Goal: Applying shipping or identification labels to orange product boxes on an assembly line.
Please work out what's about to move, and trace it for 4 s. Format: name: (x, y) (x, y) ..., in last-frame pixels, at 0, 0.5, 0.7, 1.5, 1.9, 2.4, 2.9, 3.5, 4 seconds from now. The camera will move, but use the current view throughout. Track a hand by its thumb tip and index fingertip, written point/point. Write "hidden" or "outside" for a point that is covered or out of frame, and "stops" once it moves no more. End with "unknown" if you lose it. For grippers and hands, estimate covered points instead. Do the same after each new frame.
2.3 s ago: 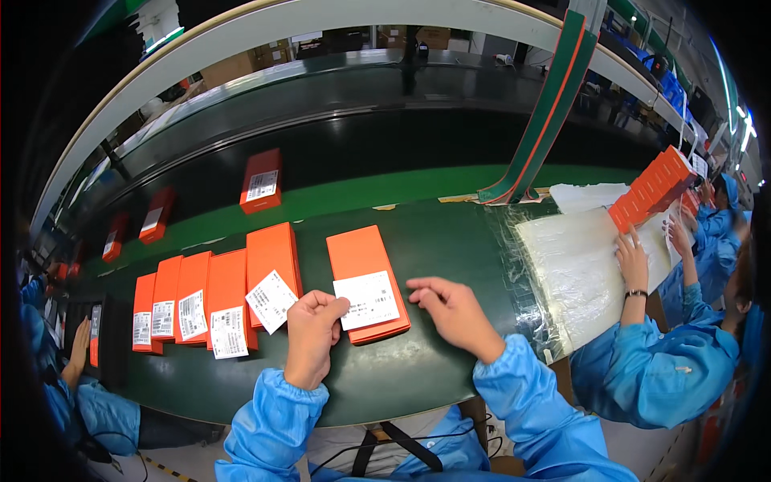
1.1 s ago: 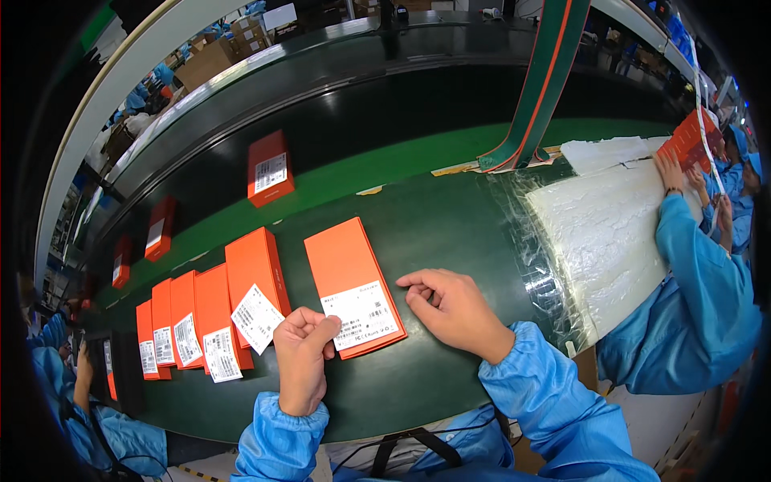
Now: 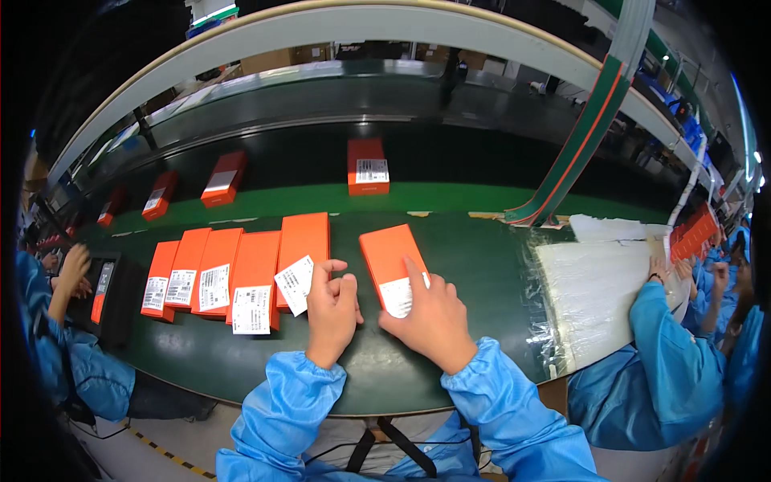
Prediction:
orange product box: (396, 268) (628, 247) stops
orange product box: (367, 166) (367, 166) (371, 164) (409, 269) (409, 269) (409, 269) (409, 269) (410, 272) (397, 276)
white barcode label: (404, 295) (634, 244) stops
white barcode label: (372, 171) (372, 171) (374, 168) (423, 312) (430, 330) (427, 342) (455, 368) (415, 287) (411, 291)
left hand: (354, 277)/(345, 268) (387, 295)/(380, 288) (370, 285)/(364, 278) (396, 287)/(395, 283) (399, 322)/(400, 323) (409, 330)/(411, 330) (427, 348)/(422, 345) (376, 287)/(375, 298) (372, 294)/(370, 301)
right hand: (391, 319)/(417, 261) (514, 250)/(533, 224) (369, 194)/(398, 163) (433, 303)/(442, 268) (431, 323)/(431, 288) (427, 336)/(432, 310) (454, 357)/(454, 350) (448, 311)/(448, 288) (444, 288)/(438, 279)

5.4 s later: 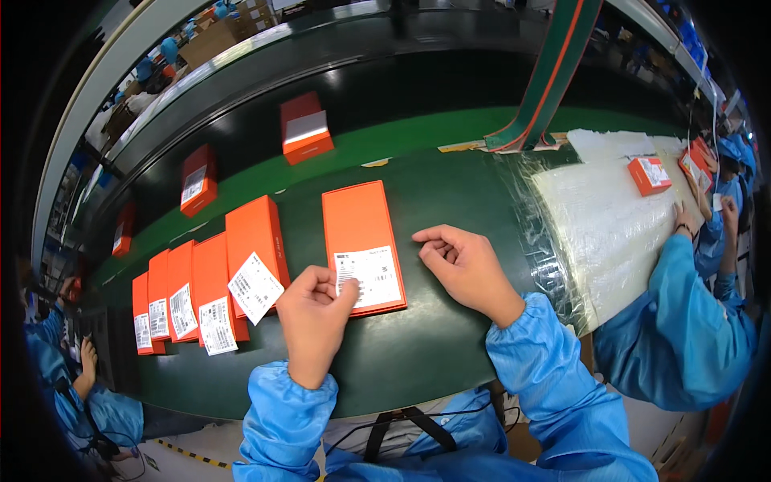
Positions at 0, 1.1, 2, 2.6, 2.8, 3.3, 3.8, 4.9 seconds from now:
orange product box: (306, 128) (306, 128) (306, 128) (306, 128) (306, 128) (306, 128) (306, 128) (504, 195)
white barcode label: (366, 277) (665, 161) stops
white barcode label: (306, 127) (306, 127) (351, 296) (330, 379) (319, 398) (339, 255) (329, 261) (521, 225)
white label backing paper: hidden hidden hidden hidden hidden (258, 261) (261, 257) (327, 272)
left hand: (352, 283)/(342, 288) (351, 281)/(341, 262) (328, 266)/(326, 256) (360, 322)/(391, 312) (379, 313)/(399, 314) (231, 270)/(239, 272) (236, 266)/(245, 263) (300, 269)/(303, 272)
right hand: (427, 251)/(420, 238) (425, 172)/(442, 127) (402, 257)/(401, 246) (375, 318)/(363, 281) (391, 335)/(365, 320) (398, 225)/(403, 229) (391, 226)/(398, 231) (504, 234)/(529, 198)

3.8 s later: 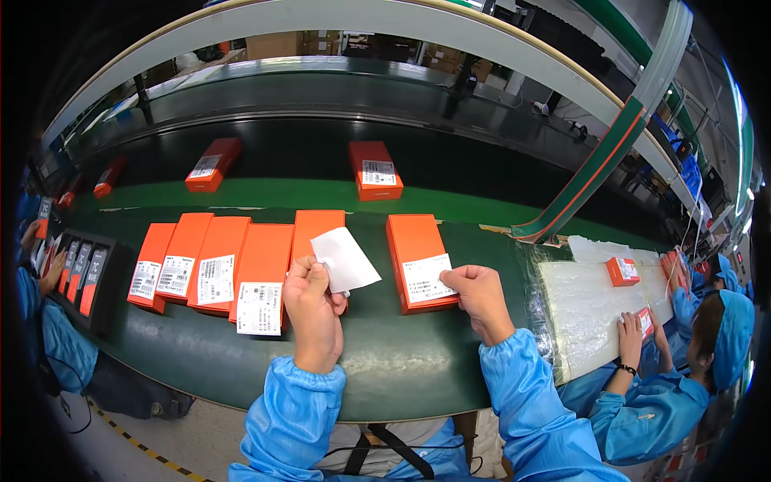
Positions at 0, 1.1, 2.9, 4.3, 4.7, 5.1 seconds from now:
orange product box: (420, 261) (521, 272) (639, 258) stops
white barcode label: (429, 278) (533, 291) hidden hidden hidden (646, 256)
white barcode label: (378, 174) (378, 174) (451, 310) (459, 301) (448, 344) (508, 366)
white label backing paper: (345, 260) (395, 291) hidden hidden hidden hidden
left hand: (316, 259)/(326, 260) (373, 282)/(374, 286) (407, 297)/(407, 298) (412, 305)/(403, 299) (420, 328)/(413, 323) (450, 351)/(446, 348)
right hand: (443, 273)/(444, 279) (512, 303)/(536, 279) (447, 292)/(448, 262) (430, 316)/(428, 304) (423, 332)/(414, 313) (456, 357)/(451, 342)

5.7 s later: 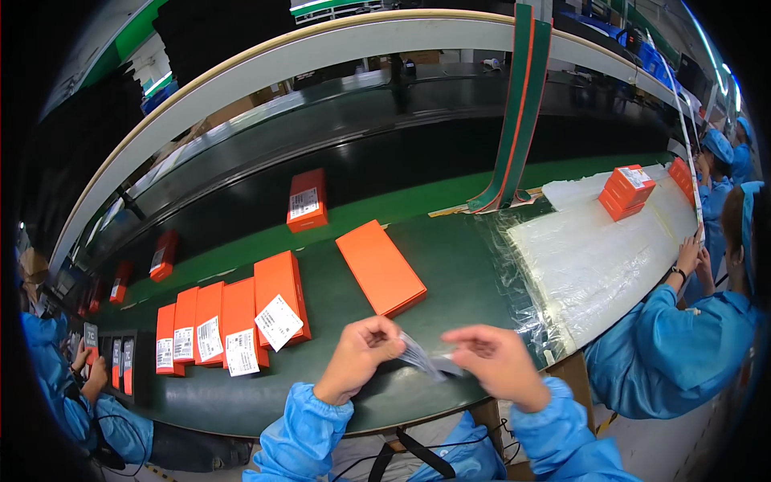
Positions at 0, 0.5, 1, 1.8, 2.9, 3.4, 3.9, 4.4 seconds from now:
orange product box: (307, 200) (307, 200) (307, 200) (307, 200) (378, 175) (381, 273) stops
white barcode label: (418, 355) (371, 287) (369, 290) (376, 291) hidden hidden hidden hidden
white barcode label: (304, 204) (304, 204) (304, 204) (304, 204) (375, 178) (367, 291) (344, 250) (369, 240)
left hand: (403, 344)/(395, 342) (353, 288)/(353, 291) (349, 283)/(350, 288) (357, 288)/(334, 271) outside (117, 338)/(142, 334) (323, 293)/(314, 277) (353, 302)/(354, 297)
right hand: (458, 356)/(453, 348) (431, 289)/(418, 274) (430, 285)/(412, 275) (397, 287)/(404, 263) (378, 199)/(402, 178) (397, 308)/(421, 275) (396, 278)/(397, 276) (399, 250)/(394, 242)

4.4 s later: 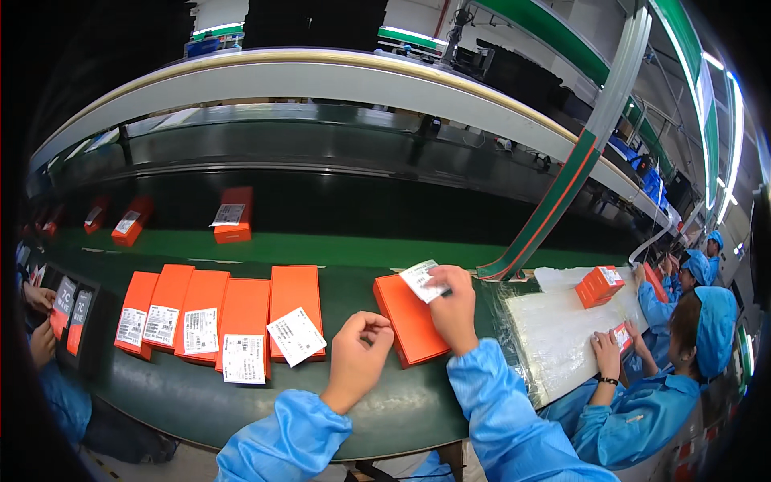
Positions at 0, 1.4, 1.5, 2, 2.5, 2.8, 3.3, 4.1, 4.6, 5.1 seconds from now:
orange product box: (410, 317) (410, 317) (410, 317) (410, 317) (410, 317) (410, 317) (423, 314) (440, 307) (448, 305) (457, 304)
white barcode label: (424, 281) (424, 344) (423, 347) (422, 353) (432, 355) (461, 391) (422, 330) (416, 329) (414, 332) (427, 327)
left hand: (386, 332)/(386, 327) (389, 347)/(393, 347) (389, 350)/(393, 351) (393, 356)/(401, 353) (403, 356)/(399, 351) (426, 384)/(422, 380) (388, 328)/(385, 333) (384, 329)/(379, 333) (387, 326)/(368, 317) (355, 315)/(349, 314)
right hand: (424, 295)/(424, 287) (417, 344)/(411, 335) (417, 345)/(411, 336) (415, 354)/(406, 346) (428, 356)/(420, 349) (439, 394)/(433, 390) (442, 352)/(437, 333) (432, 351)/(425, 333) (433, 350)/(427, 332) (415, 348)/(435, 306)

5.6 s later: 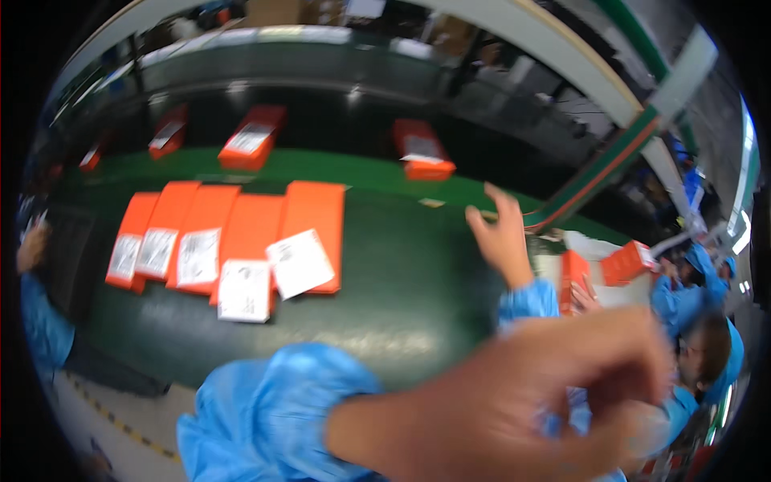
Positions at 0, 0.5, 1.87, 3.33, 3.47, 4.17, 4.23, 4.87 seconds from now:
orange product box: (422, 149) (401, 184) (416, 249) stops
white barcode label: (422, 148) (404, 195) (454, 353) (432, 271) stops
white label backing paper: hidden hidden hidden (301, 229) (301, 231) (309, 232) (308, 232) (341, 247)
right hand: (468, 214)/(490, 184) (416, 209)/(437, 181) (417, 336)/(417, 309) (441, 265)/(443, 266) (441, 263)/(443, 265) (439, 266)/(442, 264) (439, 264)/(442, 265) (427, 278)/(442, 256)

